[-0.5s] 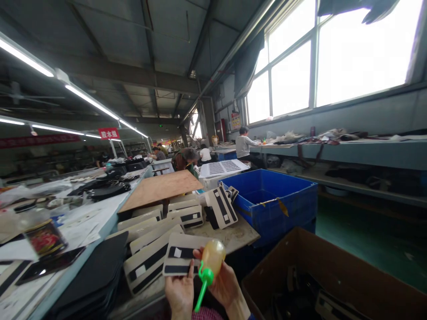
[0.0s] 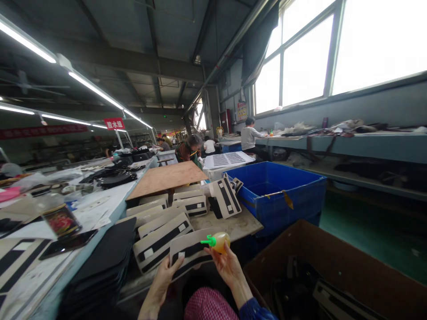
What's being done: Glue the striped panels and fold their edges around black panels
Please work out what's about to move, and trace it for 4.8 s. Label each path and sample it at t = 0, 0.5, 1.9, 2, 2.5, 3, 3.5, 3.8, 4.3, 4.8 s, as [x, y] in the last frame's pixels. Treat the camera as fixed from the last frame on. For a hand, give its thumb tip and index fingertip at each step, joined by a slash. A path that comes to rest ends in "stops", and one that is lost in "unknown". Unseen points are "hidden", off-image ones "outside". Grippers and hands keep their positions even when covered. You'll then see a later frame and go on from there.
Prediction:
amber glue bottle with green nozzle: [220, 242] [221, 232] [224, 279] [223, 284] [221, 265] [220, 253] [216, 258] [216, 258] [213, 264] [222, 251]
beige panel with black stripes: [191, 252] [204, 251] [211, 267] [212, 268] [207, 266] [192, 263] stops
left hand: [180, 251]/[181, 249] [190, 244]/[192, 242] [209, 260]/[210, 264] [210, 261]/[211, 263] [199, 256]/[205, 249] [190, 257]/[192, 247] [187, 256]/[189, 248] [189, 257]/[188, 248] [188, 255]/[191, 249] [186, 257]/[187, 249]
right hand: [221, 239]/[215, 239] [226, 232]/[222, 222] [228, 282]/[226, 247] [225, 284]/[224, 248] [224, 267]/[229, 235] [218, 262]/[226, 232] [212, 267]/[221, 235] [214, 265]/[224, 234] [209, 275]/[221, 239] [218, 258]/[229, 230]

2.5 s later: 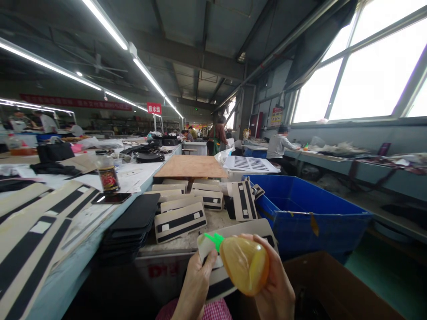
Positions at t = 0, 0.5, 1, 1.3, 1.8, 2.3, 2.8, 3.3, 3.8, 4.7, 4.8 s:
amber glue bottle with green nozzle: [243, 262] [243, 251] [239, 254] [238, 254] [235, 259] [244, 250] [250, 242] [235, 259] [249, 245] [248, 246] [255, 240]
beige panel with black stripes: [234, 258] [221, 249] [219, 248] [219, 248] [219, 249] [218, 247] [217, 247] [218, 248] [218, 248] [213, 254] [214, 253]
left hand: [218, 246]/[222, 242] [211, 244]/[211, 236] [207, 242]/[207, 235] [208, 244]/[207, 236] [209, 242]/[210, 237] [206, 243]/[205, 235] [204, 243]/[203, 235] [203, 243]/[202, 235] [204, 245]/[203, 236] [197, 244]/[197, 237] [197, 244]/[197, 238]
right hand: [246, 266]/[255, 238] [240, 259]/[251, 234] [234, 261]/[246, 235] [235, 260]/[249, 234] [231, 266]/[245, 238] [240, 255]/[254, 232] [245, 249]/[260, 230] [237, 257]/[247, 234] [245, 252]/[262, 231] [249, 248]/[266, 229] [252, 247]/[267, 230]

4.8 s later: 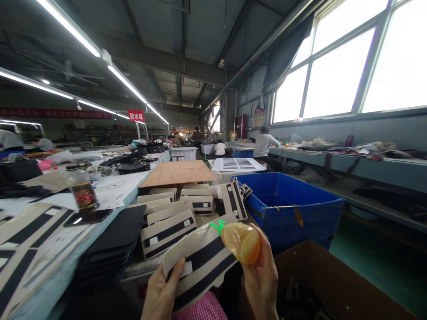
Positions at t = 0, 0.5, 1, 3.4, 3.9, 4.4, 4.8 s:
amber glue bottle with green nozzle: [240, 242] [248, 239] [238, 249] [245, 240] [254, 235] [236, 243] [242, 236]
beige panel with black stripes: [202, 261] [202, 263] [198, 263] hidden hidden hidden [193, 260]
left hand: [183, 255]/[185, 248] [178, 260]/[178, 256] [175, 262]/[175, 258] unknown
right hand: [237, 249]/[250, 229] [245, 243]/[259, 225] [240, 249]/[251, 230] [244, 244]/[258, 226] [251, 239]/[263, 226] [233, 254]/[248, 228] [240, 242]/[253, 225]

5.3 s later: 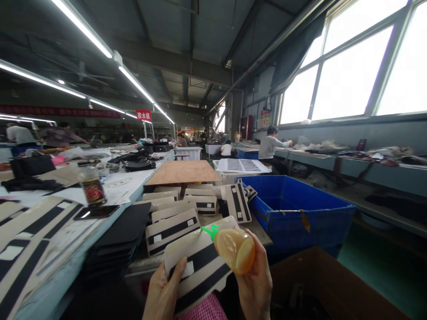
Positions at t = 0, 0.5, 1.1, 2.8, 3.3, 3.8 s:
amber glue bottle with green nozzle: [234, 249] [230, 255] [268, 236] [267, 220] [246, 236] [234, 240]
beige panel with black stripes: [202, 264] [200, 264] [218, 273] [183, 241] stops
beige panel with black stripes: [236, 204] [236, 204] [236, 204] [236, 204] [228, 210] [219, 222]
left hand: [186, 254]/[187, 247] [187, 259]/[189, 250] [201, 260]/[202, 264] [200, 245]/[199, 239] [226, 209]/[231, 207] [198, 226]/[202, 230]
right hand: [231, 257]/[244, 233] [228, 261]/[241, 235] [262, 238]/[280, 229] [269, 220]/[264, 217] [252, 242]/[240, 232] [239, 246]/[230, 237]

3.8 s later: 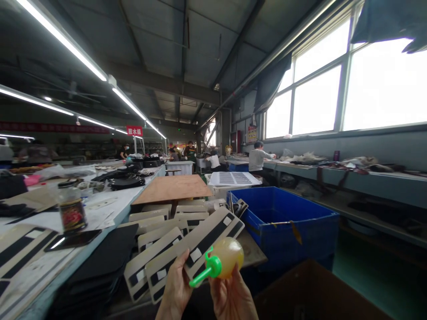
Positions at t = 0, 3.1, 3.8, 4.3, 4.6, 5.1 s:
amber glue bottle with green nozzle: [225, 259] hidden [237, 275] [237, 271] [230, 281] [244, 265]
beige panel with black stripes: [210, 240] [202, 274] [197, 270] stops
left hand: [189, 247]/[193, 251] [204, 266]/[210, 256] [198, 264]/[200, 252] [196, 264]/[196, 252] [198, 265]/[199, 254] [196, 266]/[197, 256]

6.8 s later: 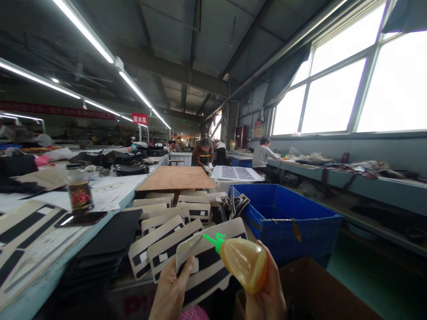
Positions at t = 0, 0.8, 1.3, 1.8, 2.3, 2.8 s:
amber glue bottle with green nozzle: [243, 262] [243, 264] [241, 270] [251, 255] [254, 253] [249, 257]
beige panel with black stripes: [211, 260] [211, 262] [212, 264] [204, 262] [204, 264] [200, 262]
left hand: [196, 255]/[197, 251] [196, 258]/[197, 258] [195, 260]/[196, 256] [189, 261]/[188, 254] [187, 259]/[188, 258] [178, 258]/[178, 251]
right hand: [244, 261]/[263, 245] [240, 267]/[262, 247] [241, 266]/[263, 248] [251, 255]/[265, 240] [253, 255]/[268, 238] [249, 261]/[265, 242]

